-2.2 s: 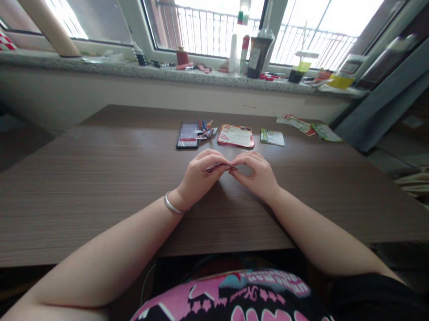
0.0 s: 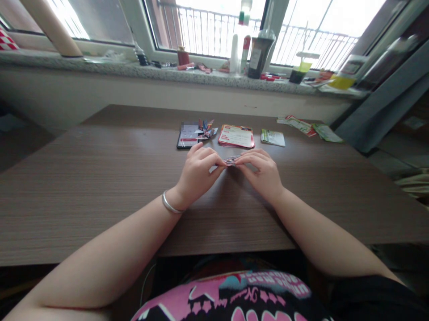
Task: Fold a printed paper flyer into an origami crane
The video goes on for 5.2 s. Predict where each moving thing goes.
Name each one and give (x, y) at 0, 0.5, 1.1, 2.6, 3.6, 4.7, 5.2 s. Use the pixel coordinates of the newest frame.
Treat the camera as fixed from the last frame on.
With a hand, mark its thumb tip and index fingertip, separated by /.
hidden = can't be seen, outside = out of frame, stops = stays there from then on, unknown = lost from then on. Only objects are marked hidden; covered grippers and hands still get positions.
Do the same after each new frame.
red and white printed paper flyer: (230, 161) (229, 162) (229, 160) (228, 158) (227, 162) (221, 165) (222, 164)
left hand: (226, 164)/(223, 167) (227, 167)/(224, 170) (228, 168)/(226, 173) (221, 161)/(221, 158) (215, 164)/(223, 159) (210, 161)/(210, 156) (213, 172)/(213, 155)
right hand: (237, 164)/(235, 165) (234, 167)/(232, 168) (234, 168)/(231, 170) (241, 164)/(241, 166) (240, 163)/(236, 158) (234, 177)/(233, 180) (234, 176)/(234, 177)

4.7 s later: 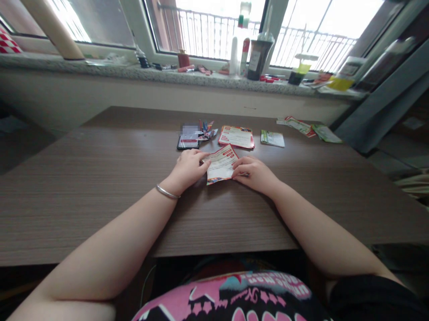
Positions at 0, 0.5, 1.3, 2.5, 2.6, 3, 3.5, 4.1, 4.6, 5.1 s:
left hand: (210, 161)/(210, 156) (213, 172)/(213, 156) (222, 170)/(224, 165) (215, 176)/(223, 175) (216, 175)/(225, 173) (218, 170)/(216, 147) (218, 173)/(210, 153) (216, 173)/(215, 162) (218, 172)/(217, 162) (219, 164)/(213, 156)
right hand: (234, 177)/(233, 180) (234, 176)/(234, 177) (236, 168)/(240, 168) (237, 176)/(233, 165) (235, 176)/(232, 165) (238, 174)/(232, 166) (242, 164)/(245, 153) (237, 168)/(237, 154) (238, 169)/(236, 158) (236, 168)/(236, 160)

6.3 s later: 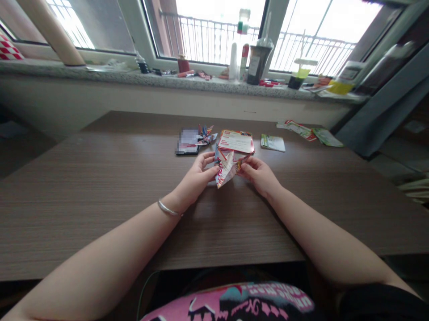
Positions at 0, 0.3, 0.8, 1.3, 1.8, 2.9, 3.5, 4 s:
left hand: (223, 167)/(218, 155) (219, 164)/(216, 154) (215, 162)/(213, 156) (220, 161)/(216, 156) (222, 164)/(219, 163) (219, 162)/(215, 160) (221, 163)/(218, 162) (226, 166)/(225, 161)
right hand: (239, 164)/(238, 162) (237, 167)/(236, 161) (236, 165)/(239, 167) (237, 164)/(241, 167) (239, 164)/(245, 161) (236, 169)/(237, 168) (234, 173)/(232, 169) (238, 163)/(238, 166)

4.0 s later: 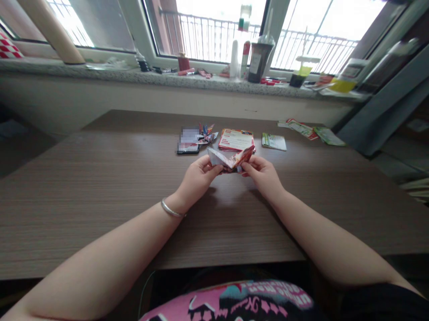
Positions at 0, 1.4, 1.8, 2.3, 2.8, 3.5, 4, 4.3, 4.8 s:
left hand: (228, 166)/(227, 161) (232, 172)/(229, 168) (231, 170)/(229, 167) (225, 168)/(227, 167) (231, 175)/(230, 173) (230, 175)/(229, 172) (228, 178)/(232, 171) (231, 177)/(230, 175) (233, 178)/(233, 177)
right hand: (240, 163)/(240, 166) (230, 175)/(234, 169) (235, 167)/(234, 164) (236, 165)/(234, 168) (231, 171)/(235, 173) (229, 179)/(229, 169) (229, 177)/(232, 172) (229, 176)/(231, 171) (231, 172)/(233, 173)

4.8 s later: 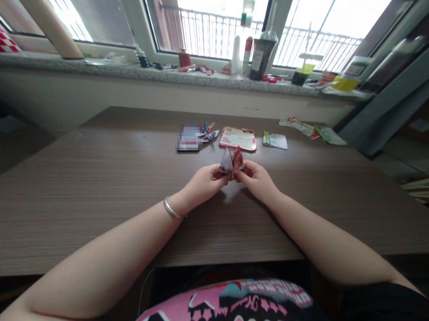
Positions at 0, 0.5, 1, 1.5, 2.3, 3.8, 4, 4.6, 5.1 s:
red and white printed paper flyer: (232, 165) (232, 170) (232, 172) (231, 174) (232, 179) (232, 179) (232, 178) (231, 173) (230, 172)
left hand: (233, 178)/(233, 177) (235, 172)/(230, 175) (233, 170)/(229, 171) (232, 171)/(227, 170) (230, 175)/(229, 175) (228, 175)/(230, 177) (230, 176)/(231, 174) (230, 178)/(233, 170) (234, 174)/(234, 169)

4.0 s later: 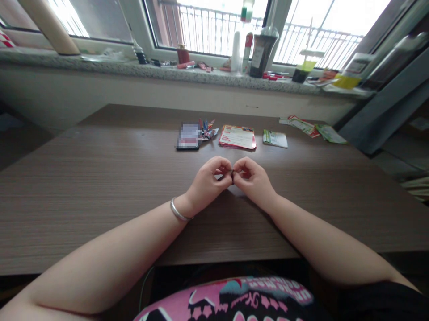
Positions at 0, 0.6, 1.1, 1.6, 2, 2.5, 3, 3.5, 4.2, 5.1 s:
red and white printed paper flyer: (232, 177) (231, 172) (230, 171) (230, 172) (230, 172) (230, 173) (232, 174) (231, 175) (233, 167) (230, 169)
left hand: (229, 175)/(230, 173) (230, 177)/(232, 169) (234, 173)/(234, 168) (229, 176)/(233, 163) (227, 176)/(230, 161) (227, 176)/(230, 173) (229, 180)/(231, 174) (228, 178)/(232, 174) (227, 181)/(233, 176) (220, 180)/(232, 176)
right hand: (233, 176)/(234, 173) (229, 176)/(232, 172) (228, 173)/(232, 170) (229, 175)/(231, 168) (231, 175)/(232, 166) (228, 179)/(231, 174) (227, 184)/(233, 174) (235, 182)/(233, 177) (238, 179)/(228, 175) (234, 173)/(231, 161)

